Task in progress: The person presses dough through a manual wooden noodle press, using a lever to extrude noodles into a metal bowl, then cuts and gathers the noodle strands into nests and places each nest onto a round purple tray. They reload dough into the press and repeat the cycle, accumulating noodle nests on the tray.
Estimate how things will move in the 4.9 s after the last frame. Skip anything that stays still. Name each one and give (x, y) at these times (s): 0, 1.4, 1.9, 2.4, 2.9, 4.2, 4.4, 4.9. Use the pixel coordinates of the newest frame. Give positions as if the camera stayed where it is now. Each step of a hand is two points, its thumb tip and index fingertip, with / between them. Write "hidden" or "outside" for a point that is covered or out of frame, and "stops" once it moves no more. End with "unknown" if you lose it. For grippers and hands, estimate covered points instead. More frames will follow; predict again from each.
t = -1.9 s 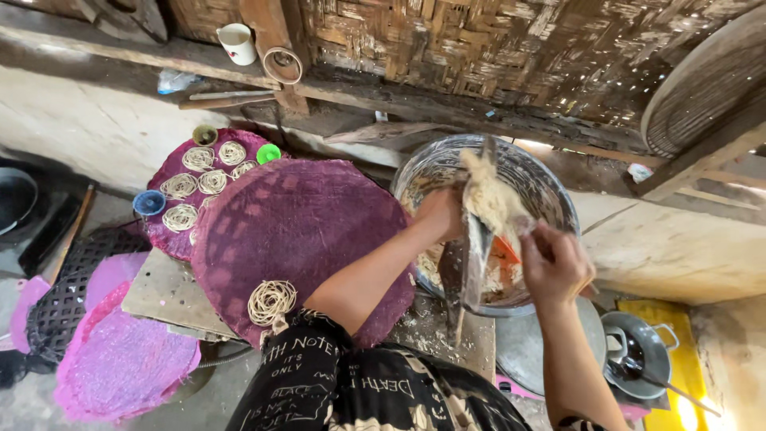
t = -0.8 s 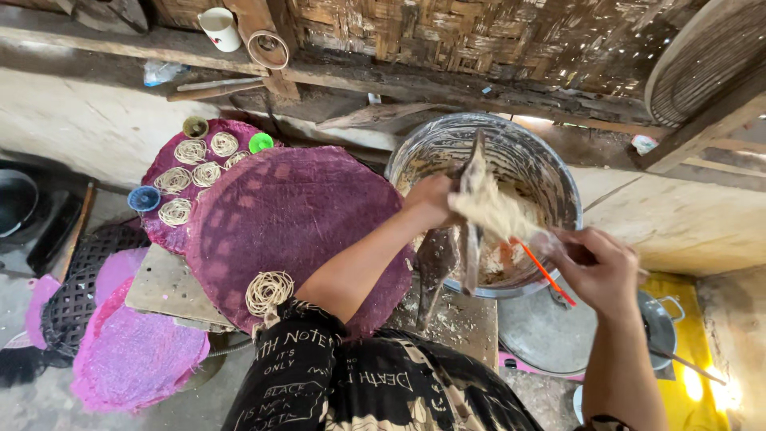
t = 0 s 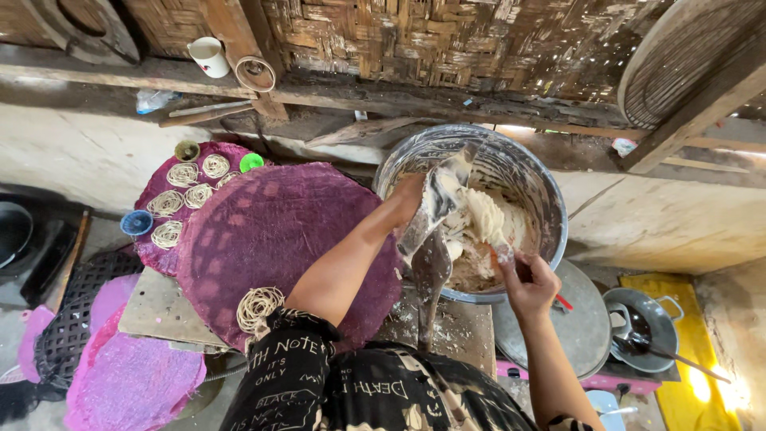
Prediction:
wooden noodle press handle with metal barrel: (436, 201) (335, 237) (351, 257) (321, 277) (347, 255) (357, 270) (368, 255) (306, 235)
wooden press plunger with white piston: (431, 269) (446, 199) (368, 245) (382, 240) (389, 228) (392, 262) (400, 236) (323, 212)
wooden-handled dough spatula: (500, 248) (420, 268) hidden hidden hidden hidden hidden hidden
left hand: (438, 188)/(439, 182) (346, 251)/(346, 213) (355, 277)/(348, 251) (227, 232)/(271, 123) (224, 128)/(276, 114) (235, 161)/(267, 181) (245, 138)/(278, 150) (163, 135)/(193, 135)
right hand: (504, 258)/(515, 256) (432, 278)/(475, 176) (377, 320)/(379, 250) (463, 331)/(391, 300) (448, 264)/(412, 266) (465, 321)/(445, 290) (478, 300)/(459, 278) (393, 244)/(399, 244)

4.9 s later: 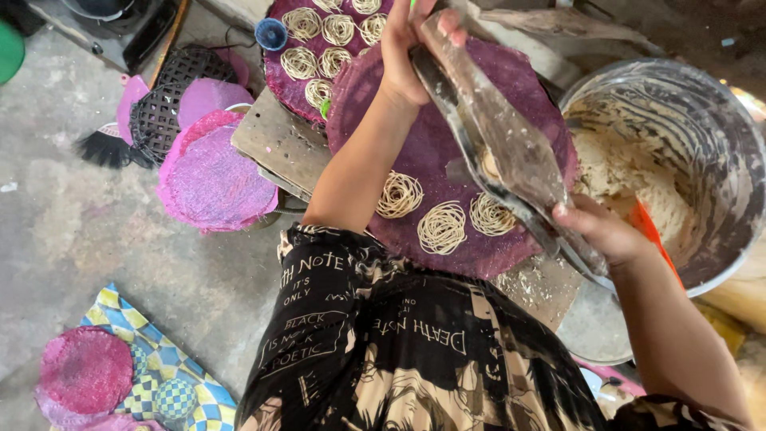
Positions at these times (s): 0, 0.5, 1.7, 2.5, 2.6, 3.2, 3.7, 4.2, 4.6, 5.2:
wooden noodle press handle with metal barrel: (483, 165) (476, 168) (564, 172) (556, 175) (565, 181) (551, 180) (526, 137) (524, 116) (530, 132) (511, 160)
wooden press plunger with white piston: (515, 150) (517, 167) (605, 157) (591, 175) (602, 175) (580, 182) (554, 124) (553, 99) (566, 120) (535, 150)
left hand: outside/(432, 6) outside/(420, 14) outside/(543, 0) outside outside (496, 12)/(553, 5) outside outside outside outside
right hand: (563, 212)/(551, 206) (566, 242)/(554, 241) (648, 223)/(611, 238) (623, 238)/(612, 251) (633, 231)/(626, 235) (612, 240)/(601, 262) (592, 175)/(573, 195) (598, 158)/(591, 184) (608, 174)/(606, 195) (578, 204)/(573, 229)

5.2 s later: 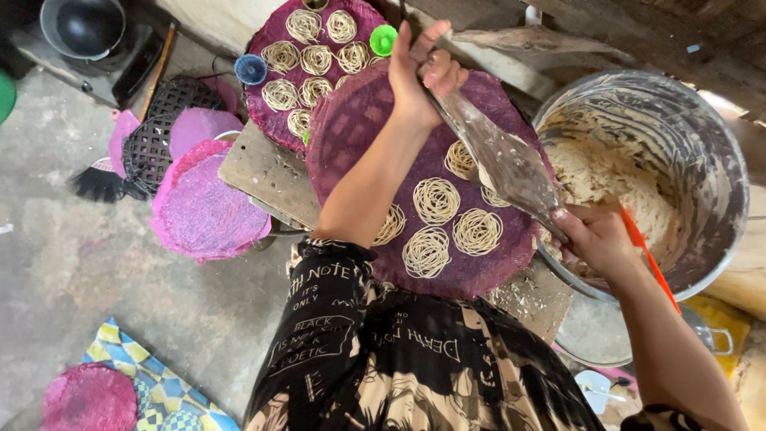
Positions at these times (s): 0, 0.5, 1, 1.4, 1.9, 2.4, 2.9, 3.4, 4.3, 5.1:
wooden noodle press handle with metal barrel: (491, 176) (578, 145) (658, 220) (608, 268) (450, 244) (170, 303) (156, 314) (172, 295) (202, 317) (194, 305)
wooden press plunger with white piston: (512, 165) (621, 137) (724, 160) (734, 340) (708, 239) (279, 212) (272, 220) (304, 217) (319, 236) (317, 226)
large round purple tray: (427, 177) (427, 177) (427, 177) (427, 177) (427, 177) (436, 181) (457, 176) (474, 207) stops
left hand: (401, 26)/(443, 26) (497, 80)/(546, 27) (621, 188)/(627, 181) (545, 273)/(547, 259) (493, 248)/(506, 225) (178, 291)/(169, 275) (175, 305)/(162, 288) (190, 288)/(179, 267) (219, 301)/(206, 284) (214, 286)/(200, 270)
right hand: (559, 213)/(557, 237) (640, 223)/(601, 222) outside/(753, 141) (670, 311)/(687, 309) outside (550, 165)/(547, 162) (559, 193)/(549, 196) (526, 304)/(526, 281) (429, 302)/(422, 293) (430, 313)/(428, 305)

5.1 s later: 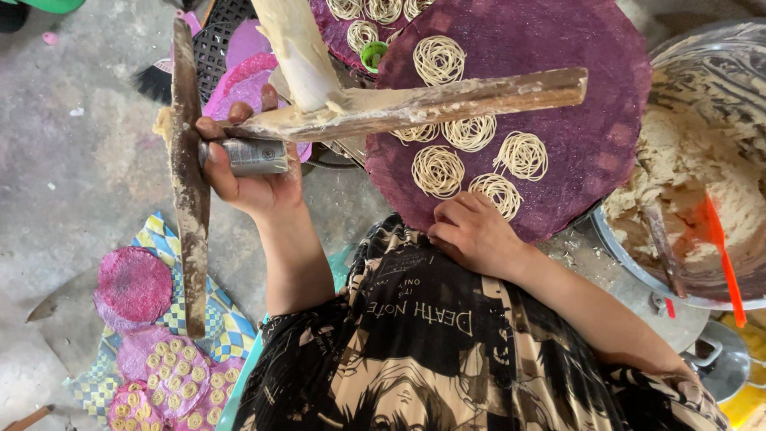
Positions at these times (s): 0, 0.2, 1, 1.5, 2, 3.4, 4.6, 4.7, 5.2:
wooden noodle press handle with metal barrel: (191, 163) (190, 162) (211, 157) (212, 165) (210, 160) (215, 155) (203, 146) (204, 140) (206, 134)
wooden press plunger with white piston: (329, 115) (330, 114) (365, 118) (366, 125) (367, 121) (371, 119) (365, 135) (364, 141) (371, 143)
wooden-handled dough spatula: (657, 233) (657, 233) (657, 233) (657, 233) (657, 233) (657, 233) (657, 233) (657, 233) (698, 255)
left hand: (215, 151)/(201, 128) (218, 152)/(206, 131) (248, 147)/(223, 128) (254, 156)/(227, 136) (251, 150)/(229, 128) (258, 143)/(236, 121) (243, 145)/(231, 119) (246, 147)/(236, 118) (245, 142)/(238, 114)
right hand: (433, 244)/(433, 234) (440, 249)/(438, 238) (546, 165)/(527, 154) (546, 154)/(521, 153) (543, 163)/(519, 153) (524, 160)/(527, 133) (663, 205)/(682, 199) (647, 219)/(673, 209) (693, 284)/(699, 280)

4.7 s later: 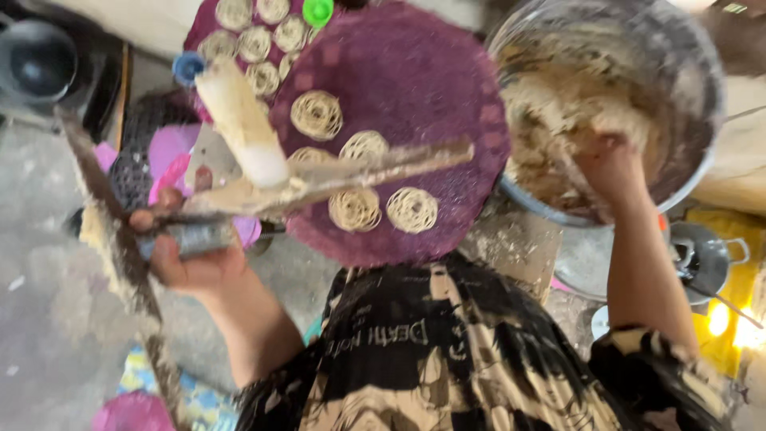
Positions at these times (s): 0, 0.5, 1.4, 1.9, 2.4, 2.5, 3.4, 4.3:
wooden noodle press handle with metal barrel: (123, 251) (121, 245) (157, 206) (258, 176) (256, 197) (259, 197) (399, 129) (536, 129)
wooden press plunger with white piston: (281, 192) (288, 191) (347, 191) (414, 211) (411, 221) (413, 223) (444, 201) (476, 202)
wooden-handled dough spatula: (574, 177) (599, 171) (562, 173) (602, 181) (520, 176) (521, 176) (705, 159) outside
left hand: (168, 241)/(148, 219) (163, 237)/(146, 215) (228, 208)/(205, 181) (346, 197)/(320, 148) (342, 212)/(326, 183) (344, 216)/(329, 186) (420, 133)/(431, 120) (521, 142)/(531, 113)
right hand: (568, 157)/(585, 140) (629, 195)/(633, 189) (575, 197)/(583, 182) (602, 206)/(612, 190) (506, 177)/(510, 174) (509, 180)/(517, 174) (673, 196)/(666, 178) (672, 188)/(662, 138)

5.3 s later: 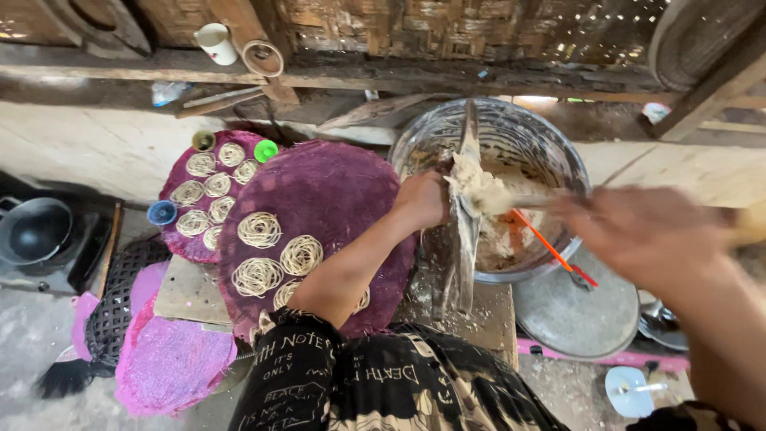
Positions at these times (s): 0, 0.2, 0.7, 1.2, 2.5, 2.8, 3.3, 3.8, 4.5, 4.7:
wooden noodle press handle with metal barrel: (467, 198) (464, 191) (469, 200) (430, 177) (447, 174) (483, 181) (462, 180) (459, 171) (480, 181) (456, 172)
wooden press plunger with white piston: (444, 257) (439, 250) (438, 258) (440, 243) (437, 238) (466, 236) (447, 230) (449, 245) (444, 237) (452, 245)
wooden-handled dough spatula: (541, 204) (599, 166) (534, 205) (568, 191) (560, 197) (515, 195) (529, 212) (529, 212) (582, 221) (572, 219)
left hand: (443, 200)/(442, 190) (444, 203)/(441, 184) (452, 205)/(449, 197) (440, 178)/(441, 162) (429, 191)/(424, 173) (462, 183)/(453, 176) (453, 163)/(444, 151) (458, 168)/(451, 157) (470, 193)/(461, 175) (456, 176)/(447, 169)
right hand: (589, 223)/(569, 201) (638, 187)/(654, 170) (563, 214)/(552, 201) (591, 205)/(598, 187) (607, 209)/(604, 191) (527, 221)/(531, 207) (538, 228)/(550, 220) (537, 222)/(549, 216) (597, 238)/(601, 220) (590, 237)/(595, 224)

